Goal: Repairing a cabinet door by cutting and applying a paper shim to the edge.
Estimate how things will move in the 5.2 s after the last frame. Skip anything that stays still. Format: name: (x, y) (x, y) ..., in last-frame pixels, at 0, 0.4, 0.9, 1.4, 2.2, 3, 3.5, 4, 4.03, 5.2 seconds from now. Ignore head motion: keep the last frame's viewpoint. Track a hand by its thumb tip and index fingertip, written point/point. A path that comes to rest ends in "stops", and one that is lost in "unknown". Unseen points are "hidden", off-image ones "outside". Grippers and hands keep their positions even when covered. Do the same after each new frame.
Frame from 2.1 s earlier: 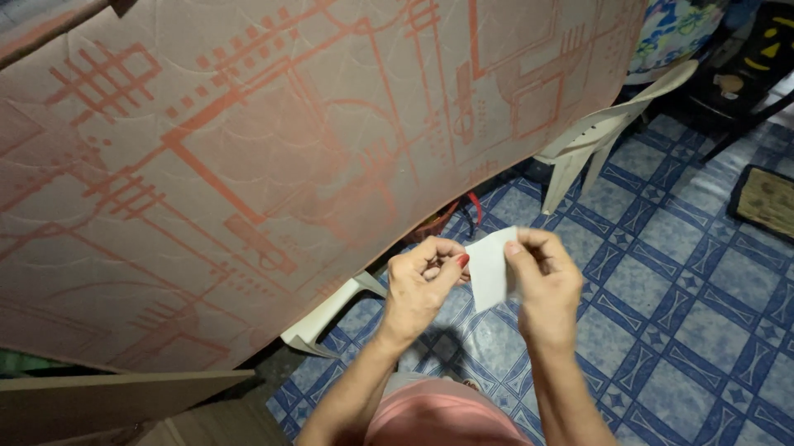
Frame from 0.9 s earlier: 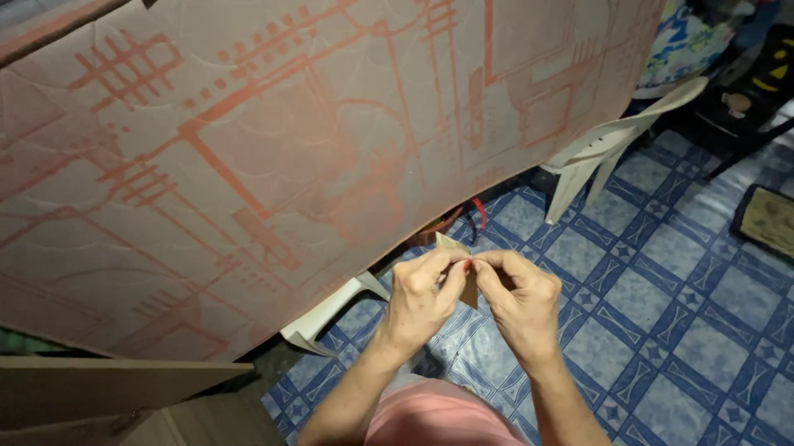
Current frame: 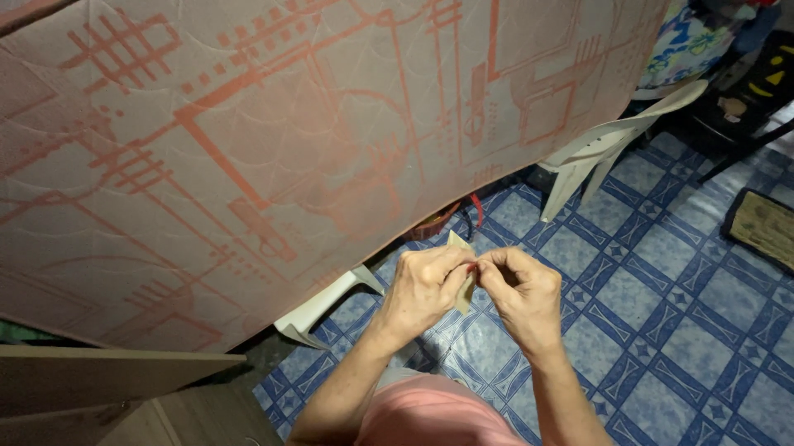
tan adhesive paper strip with white backing: (464, 275) (468, 276) (468, 267) (471, 264) (361, 256) outside outside outside outside outside
left hand: (469, 262)/(470, 258) (474, 266)/(474, 263) (477, 265)/(475, 261) (466, 266)/(473, 263) (358, 280)/(365, 271) outside outside outside outside unknown
right hand: (483, 264)/(479, 261) (487, 265)/(485, 266) (487, 267)/(487, 264) (493, 265)/(488, 263) (407, 255)/(397, 256) (19, 399)/(22, 404) outside outside outside outside

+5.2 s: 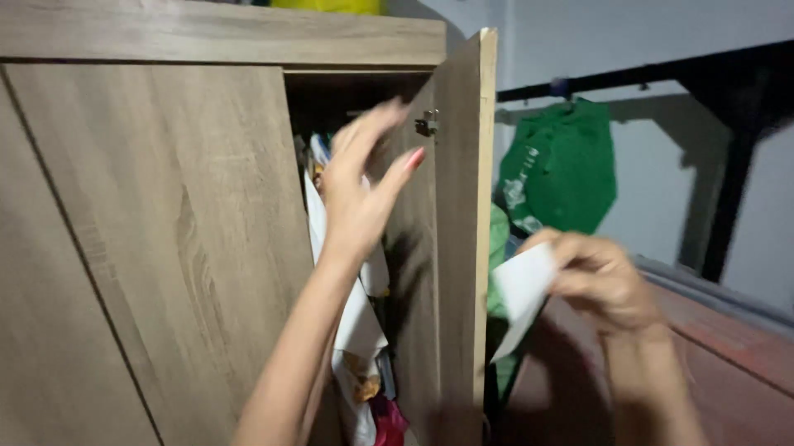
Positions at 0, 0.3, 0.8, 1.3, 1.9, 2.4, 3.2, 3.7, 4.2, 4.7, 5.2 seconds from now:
tan adhesive paper strip with white backing: (521, 291) (651, 201) (649, 112) (578, 78) (599, 50) (516, 62) (481, 109) (476, 101) (471, 103) (478, 110) (475, 111)
wooden cabinet door: (459, 254) (459, 254) (457, 229) (467, 223) (470, 231) (480, 226) stops
left hand: (415, 157)/(397, 116) (481, 59)/outside (508, 54)/(512, 15) (511, 49)/(510, 14) (494, 51)/(496, 23) (466, 23)/(470, 2) (454, 105)/(448, 84) (441, 96)/(440, 89) (437, 94)/(435, 62) (480, 100)/(469, 73) (486, 100)/(479, 93)
right hand: (551, 287)/(544, 280) (677, 168)/(628, 162) (676, 84)/(640, 79) (619, 65)/(604, 53) (630, 35)/(625, 31) (556, 45)/(555, 49) (506, 104)/(501, 105) (507, 90)/(508, 84) (506, 87)/(510, 83) (507, 91)/(514, 89) (504, 96)/(513, 91)

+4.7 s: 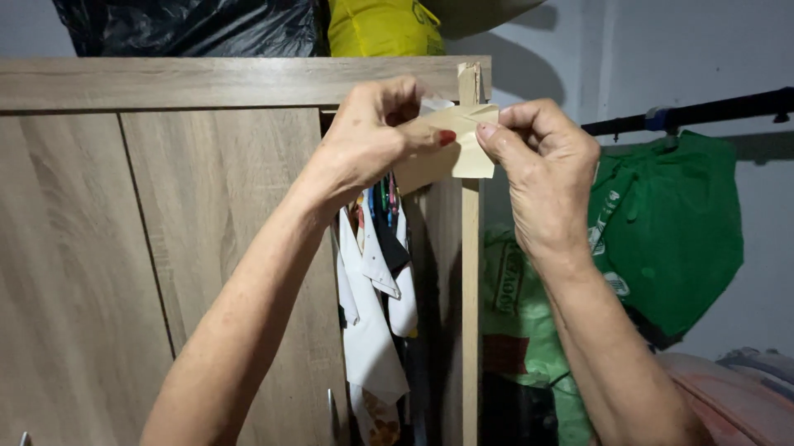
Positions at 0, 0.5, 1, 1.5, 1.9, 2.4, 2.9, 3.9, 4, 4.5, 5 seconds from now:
tan adhesive paper strip with white backing: (452, 149) (448, 150) (425, 158) (394, 179) (386, 179) (397, 185) (393, 216) (401, 225) (397, 207) (361, 132) (364, 129)
wooden cabinet door: (471, 273) (471, 273) (471, 273) (441, 268) (431, 260) (426, 258) (425, 261) (420, 266) (421, 261) (424, 254) (428, 248)
left hand: (450, 139)/(445, 111) (455, 139)/(452, 131) (420, 146)/(423, 133) (384, 172)/(382, 166) (380, 173)/(381, 160) (381, 180)/(374, 171) (376, 211)/(380, 203) (383, 214)/(381, 204) (376, 197)/(381, 190) (355, 114)/(342, 115) (356, 111)/(335, 118)
right hand: (482, 129)/(491, 126) (484, 134)/(494, 128) (482, 108)/(485, 61) (399, 120)/(398, 79) (391, 87)/(388, 83) (365, 86)/(383, 83) (364, 88)/(383, 86) (363, 90)/(384, 82) (367, 85)/(385, 79) (364, 79)/(381, 79) (366, 86)/(384, 85)

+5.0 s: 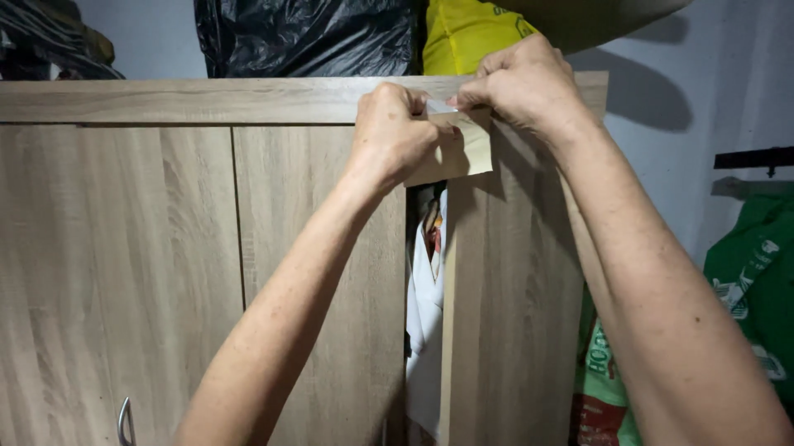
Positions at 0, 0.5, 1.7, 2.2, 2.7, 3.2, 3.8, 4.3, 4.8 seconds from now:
tan adhesive paper strip with white backing: (452, 146) (448, 143) (445, 147) (448, 145) (448, 150) (449, 145) (439, 147) (449, 132) (480, 114)
wooden cabinet door: (511, 279) (514, 281) (522, 280) (513, 288) (497, 290) (499, 293) (511, 300) (470, 306) (472, 280)
left hand: (445, 128)/(423, 135) (451, 125)/(434, 125) (454, 128)/(441, 128) (460, 128)/(454, 121) (460, 135)/(454, 125) (458, 131)/(457, 120) (451, 132)/(447, 123) (402, 73)/(437, 108) (453, 144)/(461, 107)
right hand: (459, 102)/(477, 101) (456, 103)/(473, 98) (470, 132)/(467, 101) (473, 128)/(474, 100) (483, 99)/(476, 101) (481, 111)/(475, 100) (467, 192)/(467, 133) (465, 209)/(468, 118) (478, 192)/(505, 135)

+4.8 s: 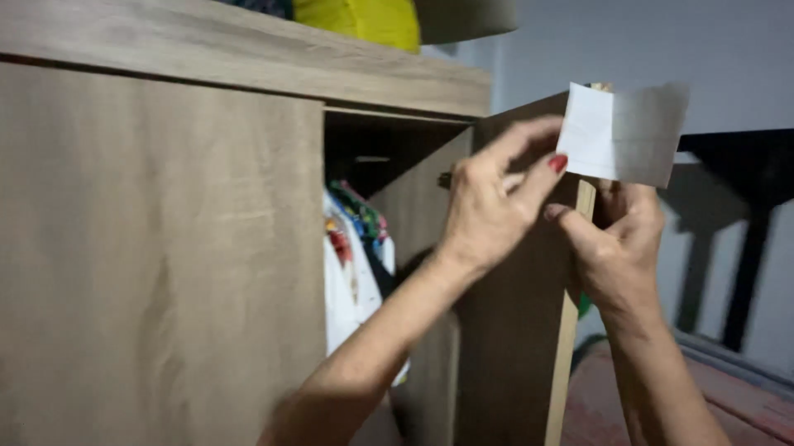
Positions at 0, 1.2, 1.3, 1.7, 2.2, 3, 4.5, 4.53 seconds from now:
tan adhesive paper strip with white backing: (620, 134) (687, 124) (683, 120) (683, 130) (690, 125) (675, 125) (637, 134) (635, 134)
wooden cabinet door: (521, 297) (536, 279) (538, 276) (544, 279) stops
left hand: (560, 161)/(566, 119) (615, 108)/(613, 72) (618, 104)/(613, 73) (622, 97)/(619, 83) (631, 95)/(622, 86) (625, 94)/(612, 88) (622, 92)/(621, 79) (622, 93)/(622, 80)
right hand: (559, 210)/(587, 151) (673, 139)/(704, 127) (675, 140)/(704, 128) (673, 148)/(767, 96) (696, 144)/(691, 139) (641, 158)/(641, 138) (643, 138)/(610, 124) (645, 138)/(611, 123)

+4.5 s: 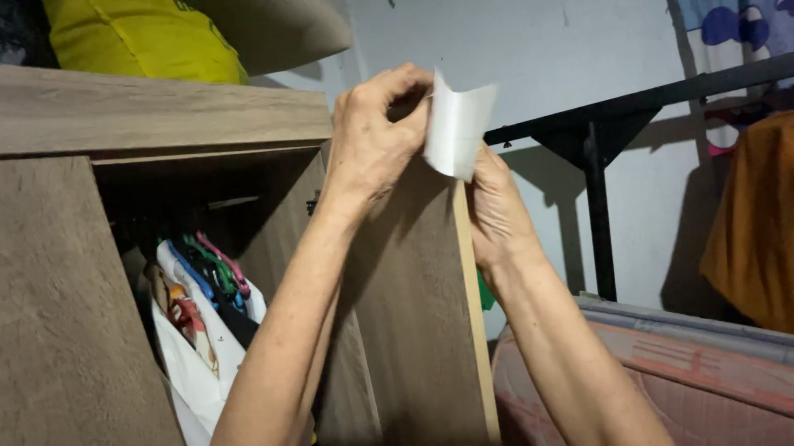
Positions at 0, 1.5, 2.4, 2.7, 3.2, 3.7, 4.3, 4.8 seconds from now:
tan adhesive paper strip with white backing: (455, 128) (425, 135) (411, 138) (409, 137) (403, 142) stops
wooden cabinet door: (416, 285) (419, 292) (413, 297) (411, 300) (408, 302) (410, 300) stops
left hand: (433, 91)/(432, 79) (419, 102)/(430, 86) (415, 106)/(426, 89) (414, 106)/(425, 86) (379, 116)/(405, 78) (336, 110)/(385, 94) (391, 135)/(391, 89) (386, 135)/(393, 100)
right hand: (464, 131)/(436, 121) (455, 153)/(439, 145) (447, 107)/(435, 132) (446, 97)/(427, 120) (430, 145)/(415, 131) (436, 104)/(424, 131) (426, 132)/(412, 131) (431, 84)/(420, 117)

